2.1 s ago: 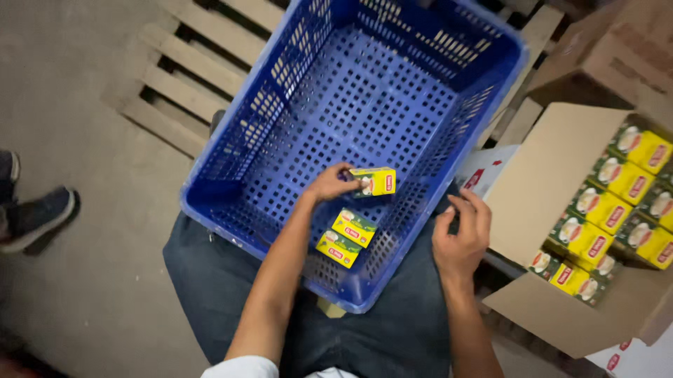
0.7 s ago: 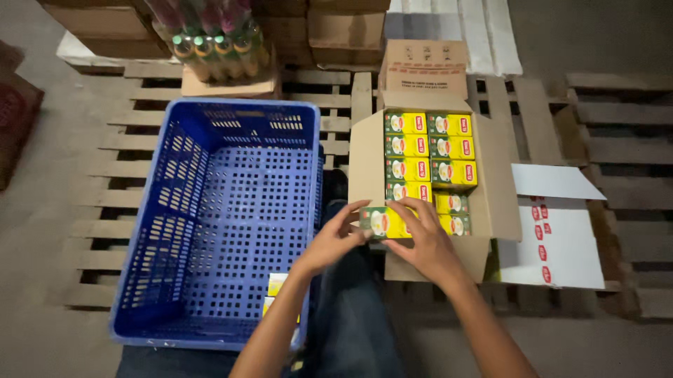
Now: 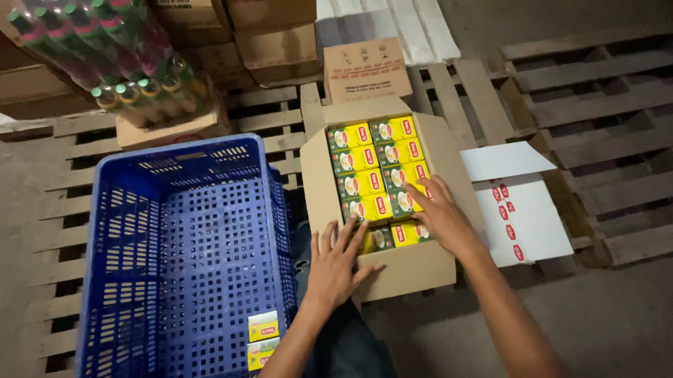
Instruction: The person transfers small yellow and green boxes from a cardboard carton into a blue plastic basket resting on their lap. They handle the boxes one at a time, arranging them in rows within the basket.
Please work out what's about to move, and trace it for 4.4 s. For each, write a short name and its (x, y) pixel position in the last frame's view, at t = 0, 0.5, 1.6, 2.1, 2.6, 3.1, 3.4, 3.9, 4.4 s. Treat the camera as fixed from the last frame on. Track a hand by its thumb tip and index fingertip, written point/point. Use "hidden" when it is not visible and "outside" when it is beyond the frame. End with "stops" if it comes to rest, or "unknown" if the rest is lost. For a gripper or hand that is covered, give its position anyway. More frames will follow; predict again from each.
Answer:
yellow and green tea box: (263, 327) (263, 327) (263, 327) (263, 327) (263, 327) (263, 327) (266, 326) (261, 313) (210, 304)
left hand: (373, 265)/(367, 222) (383, 265)/(364, 216) (362, 214)/(364, 176) (352, 230)/(353, 182) (242, 275)/(222, 252) (251, 342)/(252, 308) (259, 329)/(263, 313) (263, 327)/(254, 309) (204, 309)/(200, 287)
right hand: (415, 215)/(405, 187) (399, 227)/(398, 172) (392, 226)/(388, 166) (397, 224)/(401, 171) (400, 218)/(387, 185) (293, 291)/(291, 274) (293, 286)/(293, 269) (292, 284)/(292, 266) (293, 291)/(292, 271)

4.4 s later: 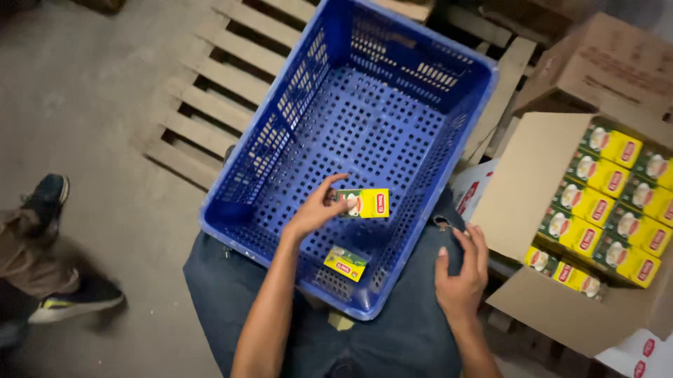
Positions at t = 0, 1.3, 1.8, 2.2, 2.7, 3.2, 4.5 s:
yellow and green tea box: (362, 203) (622, 285) (555, 255) (550, 256) (553, 262) stops
left hand: (350, 202)/(350, 177) (534, 283)/(549, 235) (529, 288)/(550, 238) (527, 281)/(546, 243) (527, 287)/(548, 241) (529, 284)/(532, 230) (376, 228)/(384, 204)
right hand: (446, 249)/(455, 232) (602, 302)/(622, 259) (537, 269)/(556, 232) (533, 279)/(552, 238) (569, 246)/(594, 211) (537, 232)/(570, 200) (545, 221)/(549, 198)

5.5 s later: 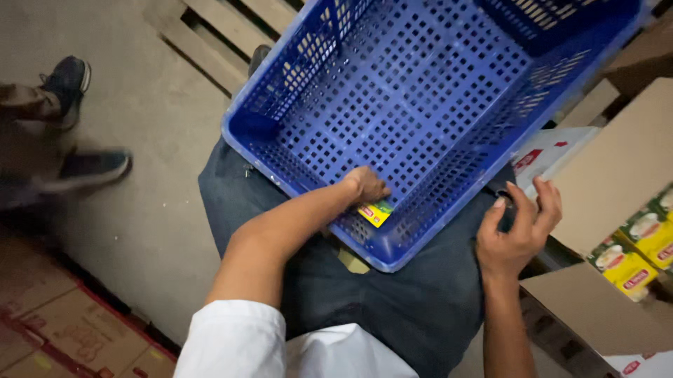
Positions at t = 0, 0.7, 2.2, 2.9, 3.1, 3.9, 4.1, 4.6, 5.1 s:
yellow and green tea box: (374, 211) (390, 194) (519, 226) outside outside (672, 314) stops
left hand: (376, 196)/(383, 193) (383, 201)/(382, 178) (504, 217)/(502, 157) (619, 305)/(662, 289) (602, 305)/(630, 284) (593, 296)/(636, 277) (631, 308)/(653, 282) (672, 260)/outside outside
right hand: (507, 199)/(511, 186) (501, 196)/(507, 184) (504, 247)/(537, 207) outside outside (614, 303)/outside outside (664, 255)/outside outside

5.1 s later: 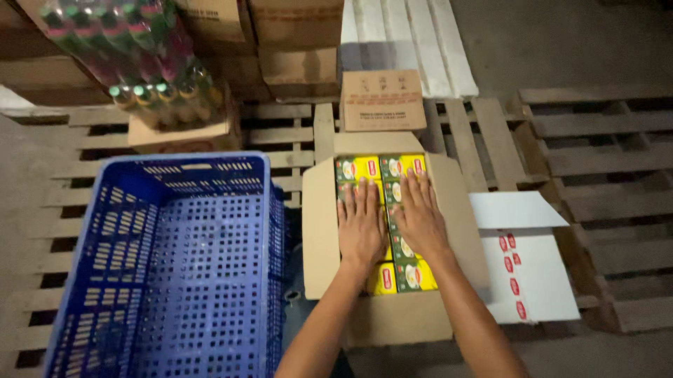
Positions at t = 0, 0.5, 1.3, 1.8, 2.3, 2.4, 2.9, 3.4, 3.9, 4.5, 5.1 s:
white cardboard carton of tea boxes: (387, 226) (387, 226) (387, 226) (389, 226) (389, 226) (389, 224) (388, 224) (384, 226) (388, 225) (389, 223) (405, 218)
left hand: (382, 211)/(372, 182) (388, 214)/(374, 186) (359, 298)/(364, 270) (335, 329)/(352, 294) (359, 304)/(361, 275) (361, 306)/(368, 279) (359, 297)/(369, 278) (356, 299)/(368, 278) (354, 301)/(365, 279) (326, 183)/(309, 165) (334, 201)/(327, 185)
right hand: (394, 207)/(401, 177) (392, 213)/(399, 181) (478, 276)/(476, 269) (489, 312)/(460, 315) (416, 300)/(416, 273) (431, 297)/(426, 284) (437, 279)/(458, 259) (399, 289)/(419, 261) (473, 264)/(475, 260) (434, 284)/(449, 295) (470, 253)/(482, 241)

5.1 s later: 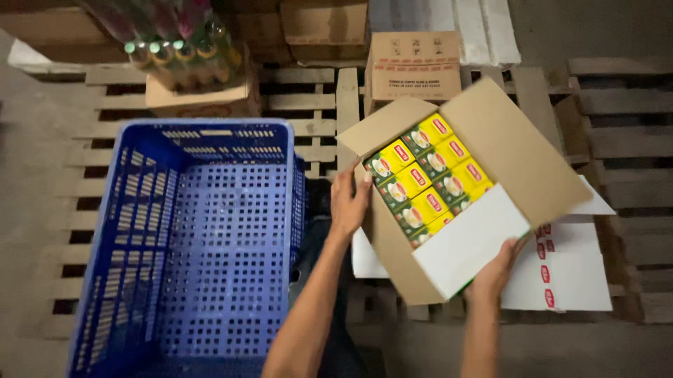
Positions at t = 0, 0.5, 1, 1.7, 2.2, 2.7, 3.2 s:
white cardboard carton of tea boxes: (442, 200) (450, 229) (456, 235) (471, 238) (474, 236) (466, 237) (462, 234)
left hand: (366, 178)/(358, 159) (401, 287)/(381, 276) (382, 280)/(371, 262) (359, 297)/(403, 276) (392, 294)/(403, 275) (396, 269)/(417, 255) (459, 285)/(444, 238)
right hand: (512, 241)/(525, 229) (516, 194)/(534, 176) (505, 220)/(522, 198) (564, 292)/(538, 262) (545, 322)/(546, 272) (535, 273)/(526, 252) (477, 254)/(485, 224)

